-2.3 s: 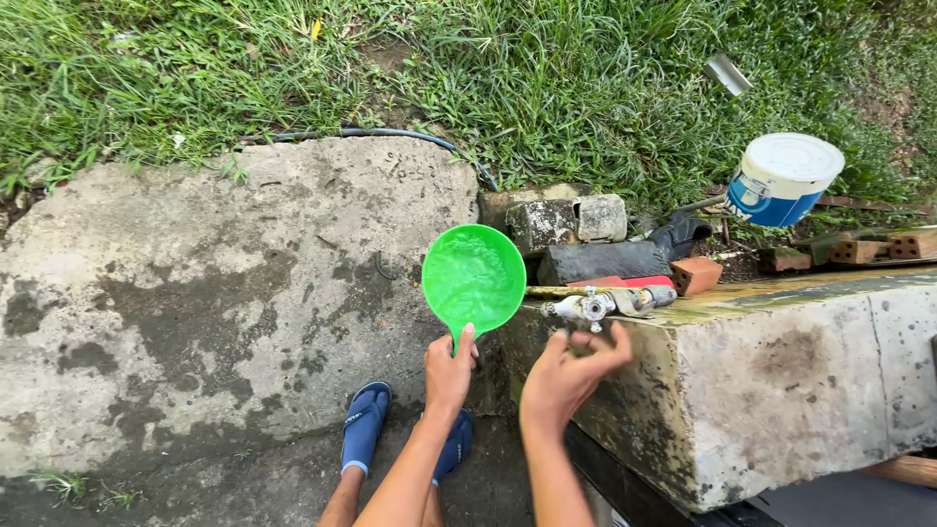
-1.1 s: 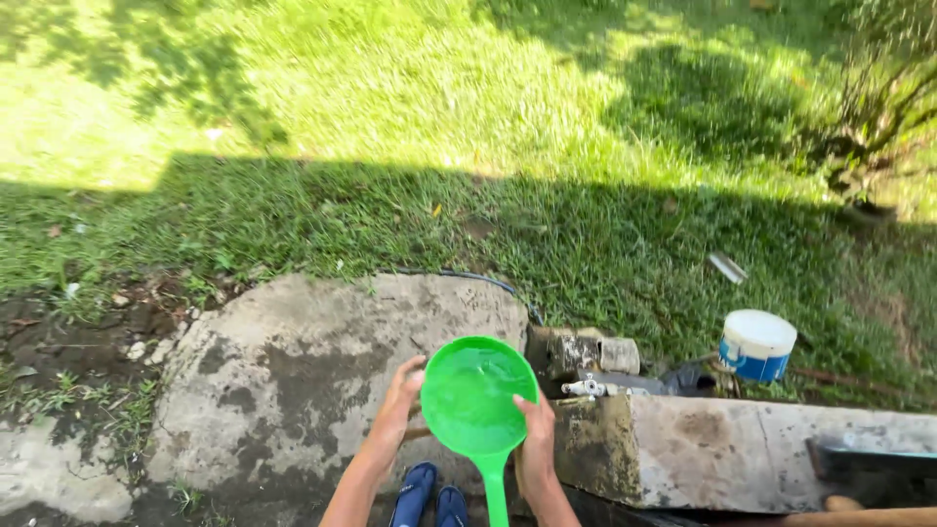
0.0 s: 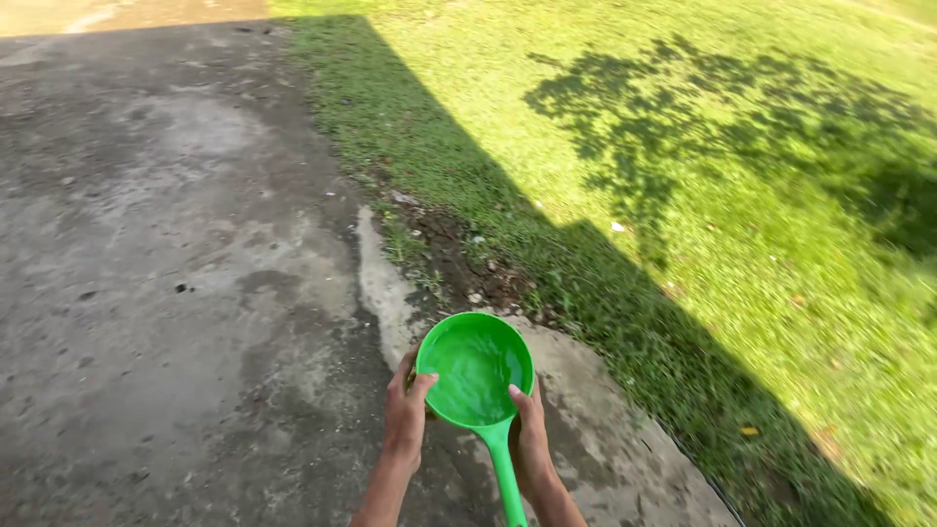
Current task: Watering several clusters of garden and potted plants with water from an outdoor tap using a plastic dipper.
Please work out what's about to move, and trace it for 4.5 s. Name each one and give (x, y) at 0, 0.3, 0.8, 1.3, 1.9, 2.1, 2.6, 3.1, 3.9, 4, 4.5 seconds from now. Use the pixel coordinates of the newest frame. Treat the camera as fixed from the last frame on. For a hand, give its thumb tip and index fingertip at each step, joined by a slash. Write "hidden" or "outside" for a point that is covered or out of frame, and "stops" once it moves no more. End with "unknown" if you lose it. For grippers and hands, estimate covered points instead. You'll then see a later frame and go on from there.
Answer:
green plastic dipper: (476, 375) (357, 341) (191, 292) (18, 245) outside outside outside outside outside outside outside
left hand: (432, 372)/(424, 344) (300, 349)/(297, 330) (137, 303)/(130, 307) outside outside outside outside outside outside outside outside
right hand: (514, 386)/(515, 359) (397, 355)/(397, 332) (235, 297)/(228, 275) (65, 245)/(58, 229) outside outside outside outside outside outside outside

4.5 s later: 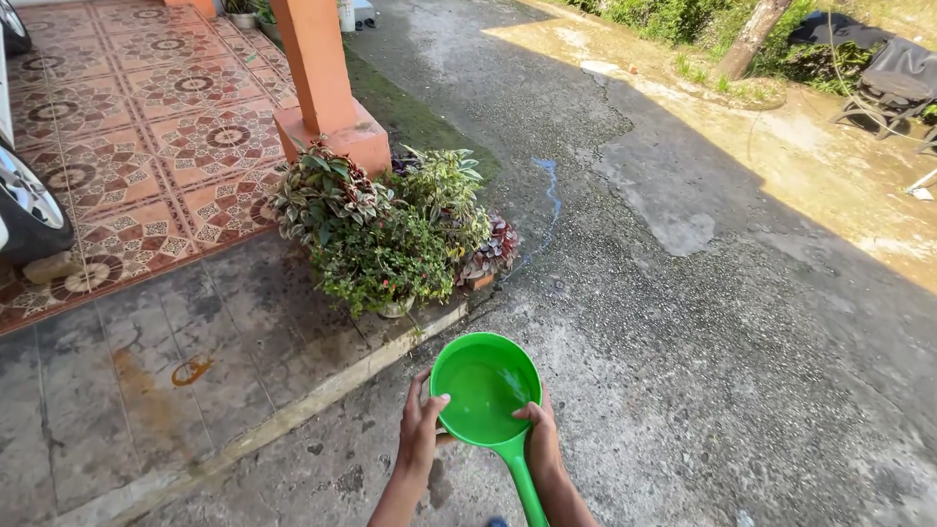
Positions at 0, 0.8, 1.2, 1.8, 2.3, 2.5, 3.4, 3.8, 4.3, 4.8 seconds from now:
green plastic dipper: (486, 394) (470, 203) (458, 174) (462, 177) (457, 202) (457, 207) (453, 212) stops
left hand: (443, 397)/(434, 370) (443, 196)/(432, 196) (434, 160)/(425, 159) (442, 161)/(433, 163) (440, 195)/(430, 201) (442, 204)/(435, 211) (442, 216)/(440, 222) stops
right hand: (520, 414)/(527, 370) (492, 206)/(489, 189) (479, 183)/(487, 174) (479, 185)/(483, 185) (470, 205)/(474, 200) (469, 208)/(472, 203) (465, 209)/(467, 201) (463, 209)/(465, 201) stops

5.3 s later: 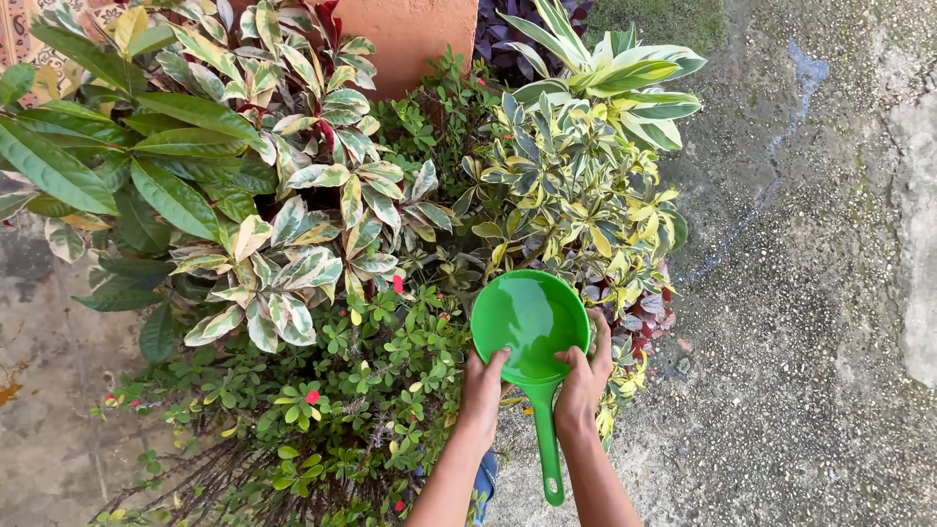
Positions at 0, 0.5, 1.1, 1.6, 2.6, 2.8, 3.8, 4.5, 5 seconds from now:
right hand: (564, 357)/(583, 310) (568, 356)/(587, 308) (571, 358)/(592, 308) (573, 355)/(594, 305) (568, 351)/(590, 300) (571, 352)/(591, 301) (576, 348)/(600, 299) (569, 348)/(596, 298) (562, 347)/(587, 297)

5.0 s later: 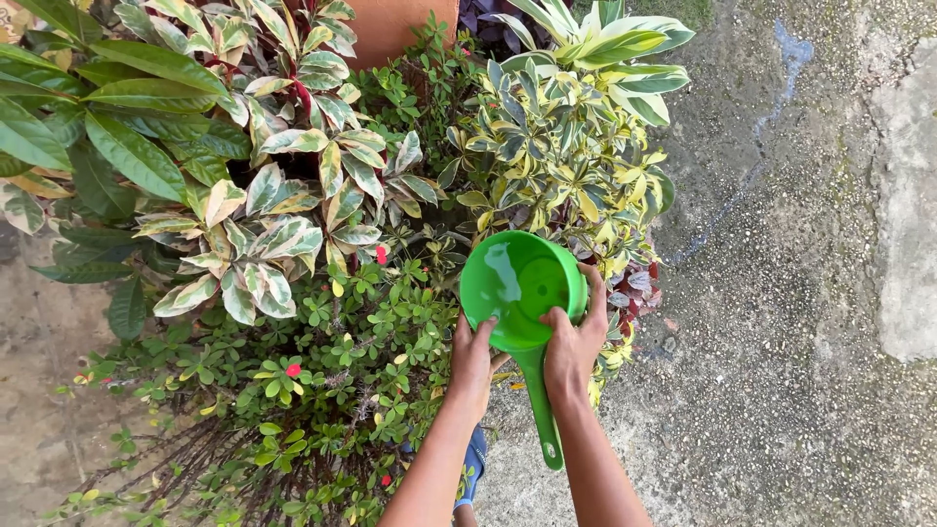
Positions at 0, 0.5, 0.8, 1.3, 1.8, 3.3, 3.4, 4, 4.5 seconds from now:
green plastic dipper: (523, 296) (522, 294) (521, 292) (520, 288) (509, 283) (520, 262) (522, 263) stops
left hand: (492, 317)/(483, 298) (492, 318)/(483, 296) (489, 316)/(473, 291) (487, 313)/(483, 296) (477, 307)/(470, 290) (478, 286)/(497, 278) (495, 296)/(510, 288) (507, 309)/(511, 289) (511, 310)/(505, 287)
right hand: (551, 316)/(577, 267) (549, 314)/(578, 266) (549, 311)/(577, 262) (546, 308)/(577, 257) (533, 301)/(564, 255) (543, 283)/(582, 228) (545, 284)/(583, 229) (548, 288)/(588, 231) (544, 298)/(581, 236)

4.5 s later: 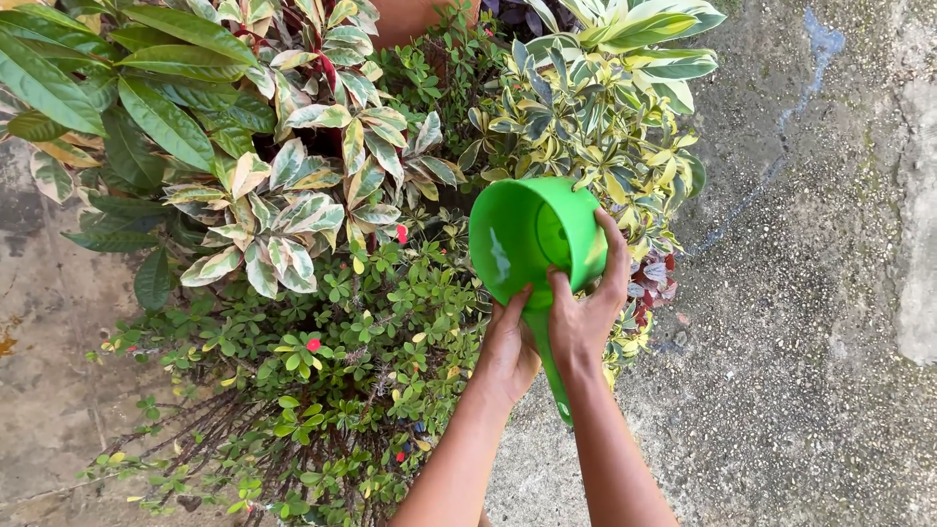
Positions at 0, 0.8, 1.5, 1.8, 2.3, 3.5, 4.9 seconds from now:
green plastic dipper: (537, 249) (542, 249) (556, 245) (558, 244) (555, 243) (557, 234) (566, 237)
left hand: (524, 289)/(519, 268) (530, 288)/(528, 267) (543, 289)/(533, 263) (547, 288)/(530, 257) (545, 287)/(518, 253) (529, 285)/(511, 257) (545, 278)/(551, 259)
right hand: (560, 276)/(599, 214) (563, 278)/(604, 212) (576, 278)/(621, 212) (578, 277)/(623, 210) (574, 275)/(621, 209) (574, 272)/(624, 204) (548, 293)/(622, 230)

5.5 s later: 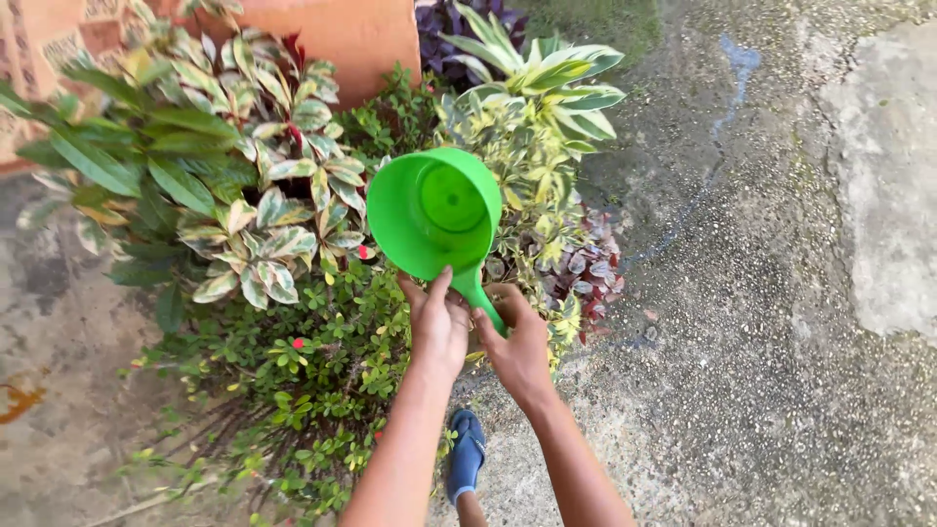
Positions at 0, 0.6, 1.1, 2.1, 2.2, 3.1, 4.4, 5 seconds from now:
green plastic dipper: (436, 218) (508, 210) (579, 291) outside outside outside hidden hidden
left hand: (446, 271)/(407, 251) (358, 340)/(348, 253) (464, 358)/(436, 236) outside outside outside unknown
right hand: (475, 313)/(484, 293) (533, 383)/(527, 352) (556, 462)/(539, 484) outside outside outside unknown

